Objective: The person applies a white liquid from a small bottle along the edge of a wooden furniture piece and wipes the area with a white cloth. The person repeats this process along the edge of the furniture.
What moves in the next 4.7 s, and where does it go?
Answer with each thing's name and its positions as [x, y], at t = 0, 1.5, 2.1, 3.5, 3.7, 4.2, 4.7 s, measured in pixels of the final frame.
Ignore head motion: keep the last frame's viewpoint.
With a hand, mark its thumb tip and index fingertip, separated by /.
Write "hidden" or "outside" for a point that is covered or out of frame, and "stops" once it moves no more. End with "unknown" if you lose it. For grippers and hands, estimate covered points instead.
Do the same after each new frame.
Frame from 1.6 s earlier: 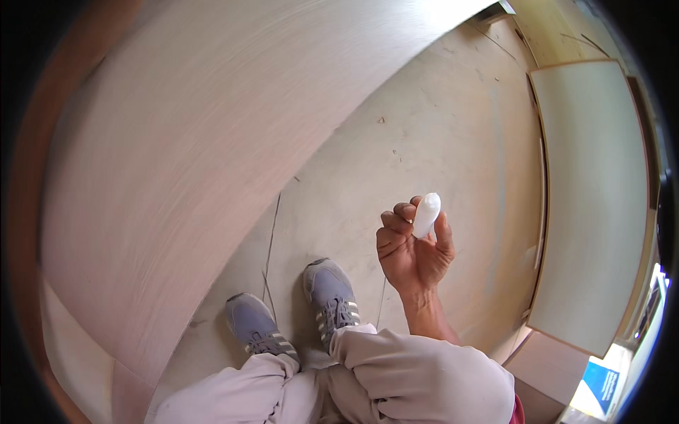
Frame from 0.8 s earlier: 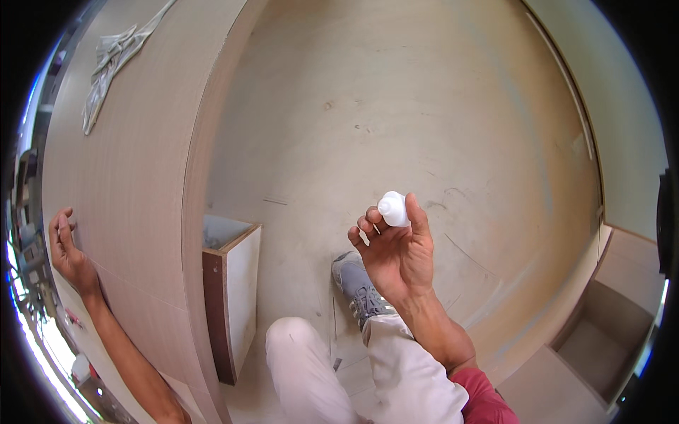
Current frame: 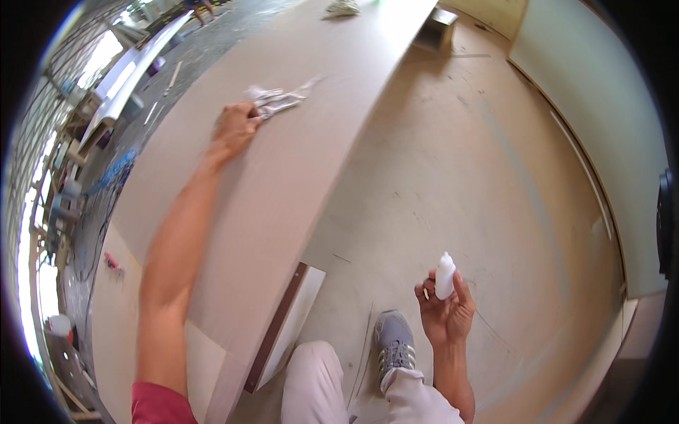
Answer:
small white glue bottle: [445, 278] [490, 321] [482, 321] [493, 335] [508, 343] [560, 315] [403, 229]
white cloth rag: [274, 101] [489, 286] [474, 295] [464, 115] [271, 53] [188, 155] [192, 161]
left hand: [260, 116]/[258, 114] [483, 288]/[490, 301] [470, 295]/[484, 299] [382, 30]/[415, 26] [171, 8]/outside [168, 164]/[169, 166] [171, 165]/[175, 170]
right hand: [461, 273]/[445, 265] [500, 325]/[490, 306] [498, 318]/[481, 306] [509, 334]/[491, 323] [519, 336]/[502, 331] [581, 315]/[557, 303] [428, 224]/[396, 223]

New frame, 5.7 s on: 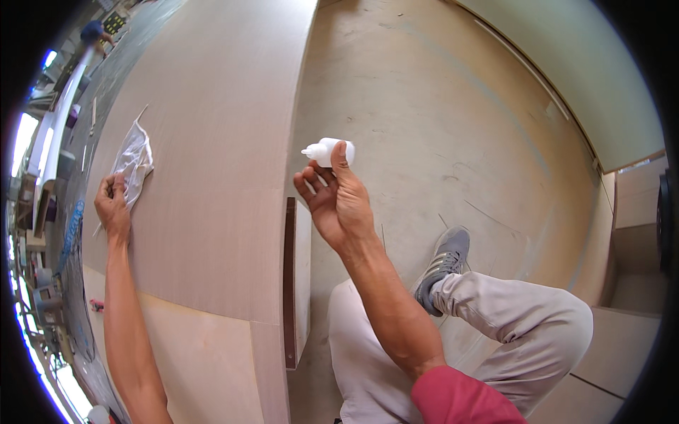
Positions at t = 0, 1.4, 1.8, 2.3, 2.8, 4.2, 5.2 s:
right hand: [350, 144]/[322, 151] [327, 134]/[316, 146] [324, 133]/[316, 145] [322, 132]/[316, 144] [322, 130]/[315, 143] [320, 133]/[314, 145] [315, 142]/[312, 151]

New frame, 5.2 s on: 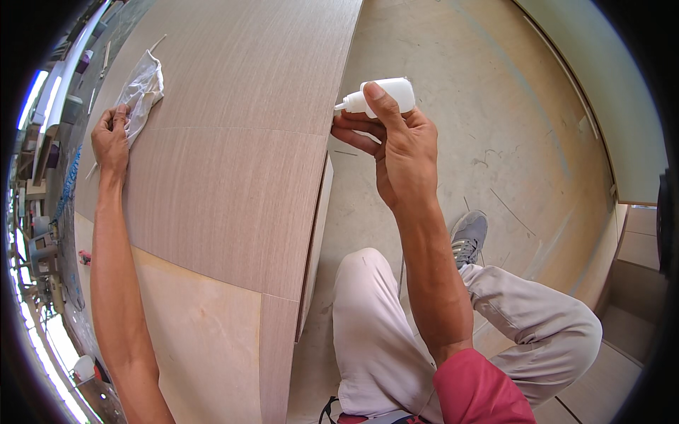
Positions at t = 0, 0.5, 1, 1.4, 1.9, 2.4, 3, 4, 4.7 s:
small white glue bottle: [381, 98] [376, 113] [375, 122] [375, 115] [374, 124] [372, 133] [389, 80] [382, 71] [380, 87]
right hand: [373, 86]/[360, 97] [368, 102]/[356, 112] [370, 111]/[353, 119] [372, 105]/[355, 116] [368, 115]/[353, 122] [361, 126]/[351, 130] [391, 69]/[372, 80] [379, 60]/[367, 70] [372, 80]/[360, 86]

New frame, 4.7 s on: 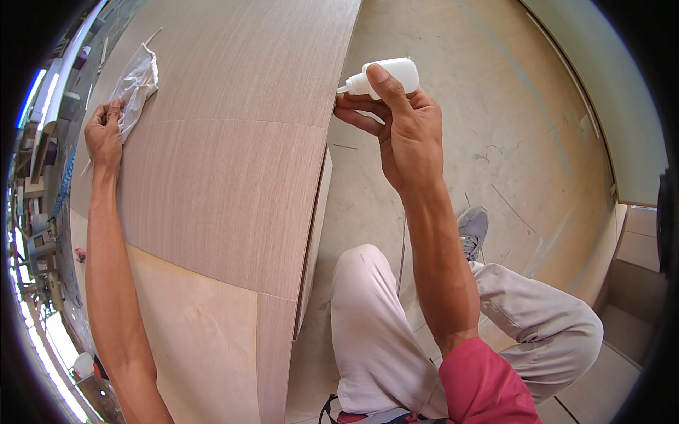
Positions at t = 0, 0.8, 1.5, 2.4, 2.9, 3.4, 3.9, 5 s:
small white glue bottle: [385, 78] [378, 115] [374, 132] [374, 132] [373, 134] [374, 148] [354, 157] [390, 189]
right hand: [377, 70]/[364, 77] [370, 107]/[356, 111] [365, 129]/[351, 131] [362, 129]/[350, 133] [361, 132]/[352, 133] [376, 136]/[352, 146] [361, 143]/[336, 156] [411, 175]/[379, 179]

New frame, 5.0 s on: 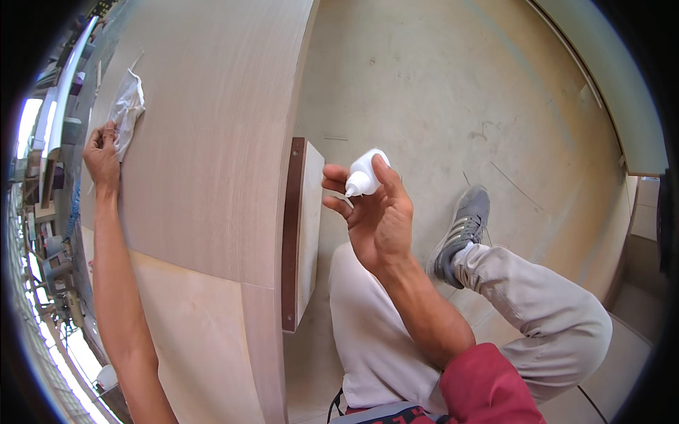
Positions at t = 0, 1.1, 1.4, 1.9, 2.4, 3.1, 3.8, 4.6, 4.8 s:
small white glue bottle: [367, 173] [507, 219] [521, 231] [482, 217] [408, 209] [344, 155] [335, 105] [334, 102] [334, 99]
white cloth rag: [126, 109] [292, 106] [286, 40] [241, 373] [125, 248] [125, 231] stops
left hand: [110, 122]/[115, 126] [256, 107]/[267, 92] [256, 59]/[271, 53] [204, 381]/[207, 373] [107, 246]/[108, 240] [99, 219]/[117, 232] [104, 219]/[120, 229] [104, 220]/[119, 235] [103, 220]/[120, 235]
right hand: [385, 156]/[356, 164] [515, 211]/[501, 208] [529, 224]/[519, 221] [493, 210]/[475, 206] [431, 204]/[400, 202] [363, 153]/[344, 143] [336, 92]/[326, 101] [325, 92]/[322, 101] [323, 90]/[321, 97]

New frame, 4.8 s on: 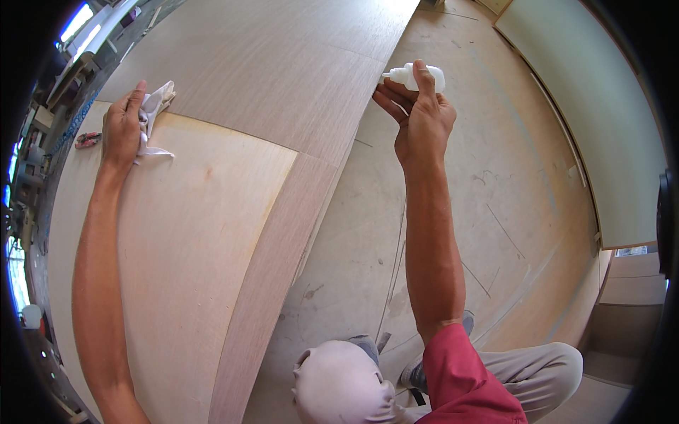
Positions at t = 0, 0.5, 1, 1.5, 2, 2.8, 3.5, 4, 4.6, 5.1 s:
small white glue bottle: [419, 77] [420, 74] [420, 75] [419, 76] [419, 75] [419, 75] [419, 78] [419, 80] [417, 86] [415, 93]
right hand: [420, 65]/[405, 76] [418, 61]/[407, 74] [417, 62]/[407, 74] [417, 61]/[407, 74] [415, 61]/[405, 73] [414, 63]/[404, 72] [412, 66]/[405, 72] [412, 69]/[403, 76] [411, 74]/[400, 83] [410, 82]/[400, 89]

